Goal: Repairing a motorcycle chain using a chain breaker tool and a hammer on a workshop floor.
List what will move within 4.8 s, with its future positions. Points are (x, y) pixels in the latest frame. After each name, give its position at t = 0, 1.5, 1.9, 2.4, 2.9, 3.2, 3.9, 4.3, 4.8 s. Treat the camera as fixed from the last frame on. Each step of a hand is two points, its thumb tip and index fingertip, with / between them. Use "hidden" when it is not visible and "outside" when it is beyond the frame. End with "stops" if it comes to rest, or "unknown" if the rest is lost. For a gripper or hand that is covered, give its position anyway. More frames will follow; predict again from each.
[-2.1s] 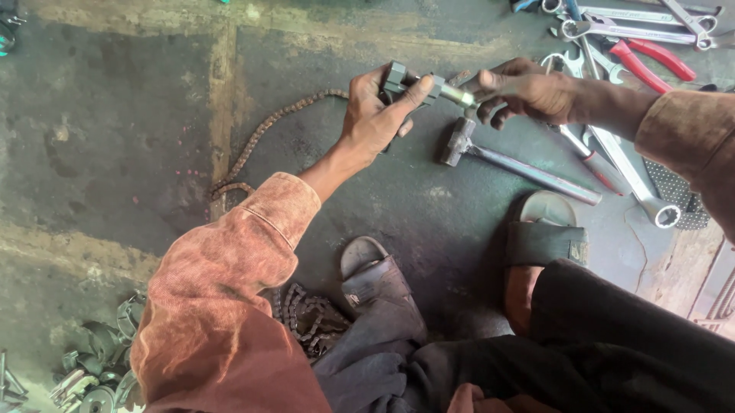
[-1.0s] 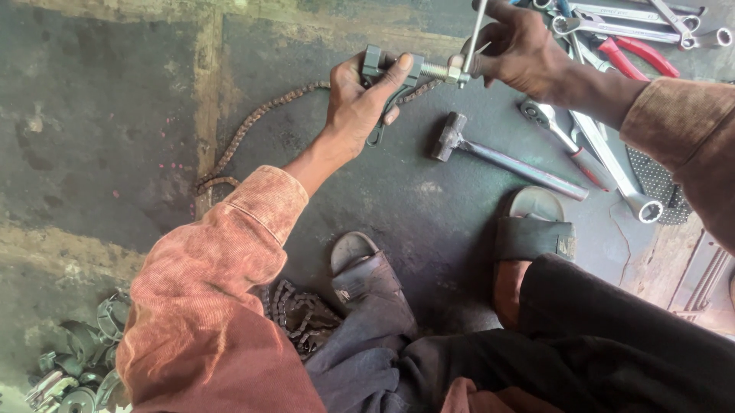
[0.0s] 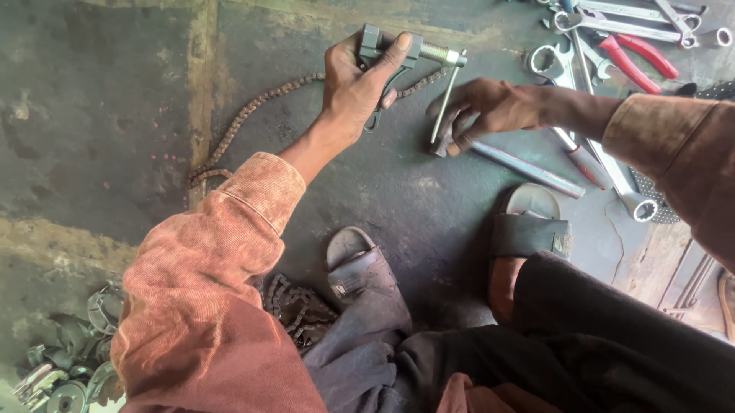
dark chain breaker body: (386, 49) (392, 90) (369, 177) stops
chain breaker pin screw with T-handle: (449, 57) (466, 100) (517, 56) (465, 42) (450, 48) (453, 52) (441, 61) stops
left hand: (406, 40)/(402, 61) (412, 81)/(402, 96) (378, 178)/(362, 164) (426, 97)/(415, 64) (428, 93)/(421, 63) (423, 94)/(416, 65) (421, 85)/(425, 63) stops
right hand: (454, 152)/(431, 117) (466, 119)/(455, 115) (515, 68)/(525, 53) (460, 52)/(455, 43) (451, 54)/(448, 43) (453, 60)/(449, 47) (440, 67)/(439, 57) stops

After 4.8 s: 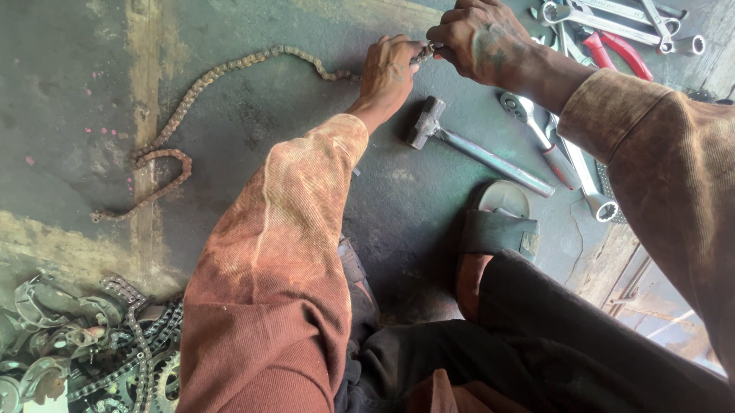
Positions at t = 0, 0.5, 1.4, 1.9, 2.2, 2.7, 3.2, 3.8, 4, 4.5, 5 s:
chain breaker pin screw with T-handle: (434, 46) (431, 46) (433, 39) (433, 39) (432, 39) (432, 44) (428, 47) (425, 41) (428, 41) (430, 35) (419, 30)
long rusty motorcycle chain: (201, 83) (201, 82) (206, 77) (206, 77) (205, 77) (206, 75) (212, 76) (213, 64) (217, 65) (213, 69) (214, 70)
left hand: (415, 65)/(422, 48) (436, 63)/(424, 42) (437, 51)/(424, 44) (438, 52)/(427, 48) (437, 52)/(429, 45) (436, 57)/(428, 48) (437, 56)/(432, 50) (435, 48)/(424, 47) (438, 45)/(423, 43) (434, 45)/(428, 38) (428, 43)/(426, 37)
right hand: (433, 57)/(435, 42) (434, 54)/(435, 44) (439, 46)/(440, 39) (437, 48)/(440, 40) (437, 47)/(439, 41) (437, 53)/(438, 42) (442, 49)/(433, 35) (433, 50)/(420, 30) (435, 47)/(429, 26) (432, 44)/(435, 19) (457, 150)/(443, 123)

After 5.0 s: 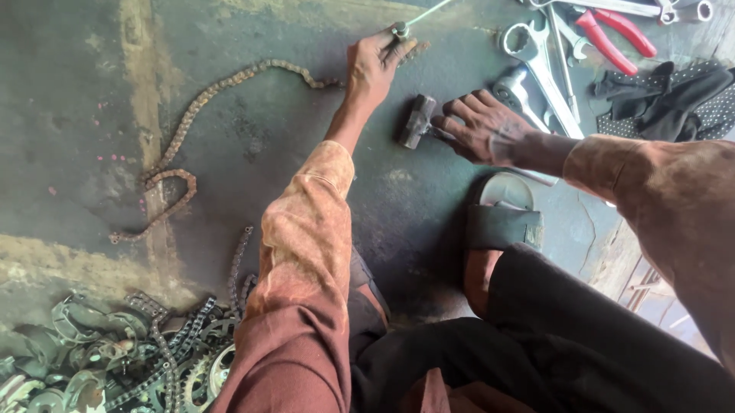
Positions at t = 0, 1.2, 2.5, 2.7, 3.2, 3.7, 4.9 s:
chain breaker pin screw with T-handle: (402, 30) (407, 37) (409, 38) (408, 35) (408, 38) (407, 39) (418, 53)
small sledge hammer with metal handle: (465, 145) (465, 145) (465, 145) (465, 145) (465, 145) (465, 145) (483, 85)
left hand: (412, 42)/(410, 35) (418, 45)/(417, 34) (418, 47)/(416, 34) (417, 47)/(415, 33) (416, 48)/(413, 34) (416, 48)/(414, 33) (420, 56)/(420, 42)
right hand: (453, 147)/(436, 121) (447, 150)/(441, 119) (446, 150)/(443, 118) (447, 151)/(443, 118) (447, 151)/(442, 118) (447, 151)/(443, 118) (454, 98)/(467, 70)

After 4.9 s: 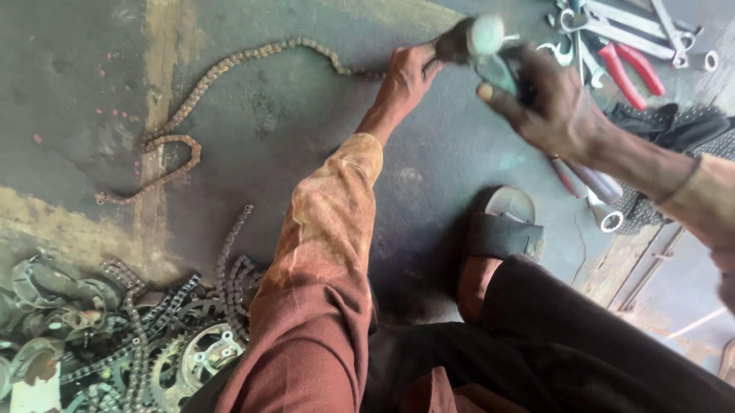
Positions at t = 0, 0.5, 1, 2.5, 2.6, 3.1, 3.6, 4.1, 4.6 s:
chain breaker pin screw with T-handle: (446, 53) (444, 47) (438, 32) (433, 40) (434, 40) (436, 40) (436, 40) (441, 44) (441, 59)
small sledge hammer with metal handle: (513, 92) (563, 59) (541, 54) (546, 181) (546, 180) (541, 179) (540, 180) (535, 127) (493, 83)
right hand: (488, 99)/(501, 75) (514, 41)/(527, 21) (507, 33)/(508, 34) (525, 164)/(533, 137) (524, 163)/(531, 136) (519, 164)/(528, 139) (517, 164)/(526, 141) (509, 116)/(523, 91) (470, 73)/(484, 34)

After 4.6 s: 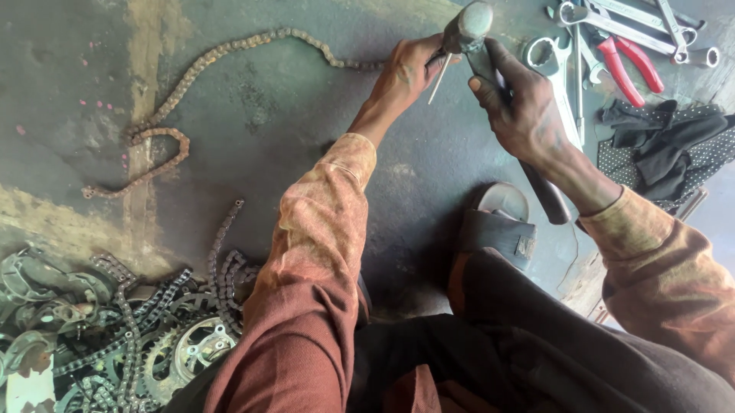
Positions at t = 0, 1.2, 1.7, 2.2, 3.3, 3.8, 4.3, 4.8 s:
chain breaker pin screw with T-handle: (446, 60) (422, 28) (431, 35) (438, 47) (440, 40) (439, 42) (440, 43) (436, 53)
small sledge hammer with metal handle: (498, 92) (540, 111) (534, 127) (528, 129) (516, 138) (515, 139) (513, 137) (498, 100)
left hand: (449, 56)/(456, 44) (438, 37)/(439, 31) (443, 45)/(442, 41) (440, 54)/(443, 33) (445, 52)/(447, 37) (442, 52)/(446, 35) (444, 54)/(446, 32) (437, 53)/(446, 39)
right hand: (475, 81)/(492, 39) (533, 95)/(552, 52) (522, 109)/(544, 72) (513, 110)/(527, 74) (495, 120)/(508, 87) (495, 121)/(507, 87) (494, 120)/(507, 87) (473, 87)/(494, 41)

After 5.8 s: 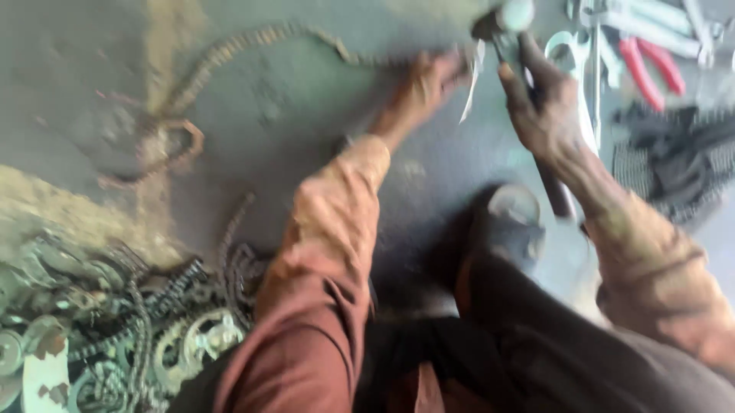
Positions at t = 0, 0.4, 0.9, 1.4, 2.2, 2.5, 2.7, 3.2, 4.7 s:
chain breaker pin screw with T-handle: (475, 63) (442, 16) (449, 21) (454, 25) (458, 29) (466, 35) (466, 45) (472, 35) (453, 27)
small sledge hammer with metal handle: (525, 92) (547, 130) (547, 137) (543, 138) (535, 136) (535, 100) (520, 92) (628, 99) (524, 105)
left hand: (467, 69)/(470, 51) (457, 14)/(452, 10) (462, 31)/(461, 19) (460, 34)/(462, 17) (458, 38)/(465, 10) (464, 45)/(471, 21) (467, 49)/(473, 26) (468, 46)/(474, 24) (459, 40)/(461, 22)
right hand: (508, 76)/(526, 37) (533, 106)/(551, 70) (534, 116)/(553, 85) (529, 115)/(545, 86) (520, 112)/(534, 84) (519, 79)/(541, 38) (501, 72)/(524, 26) (581, 86)/(579, 74) (509, 86)/(530, 45)

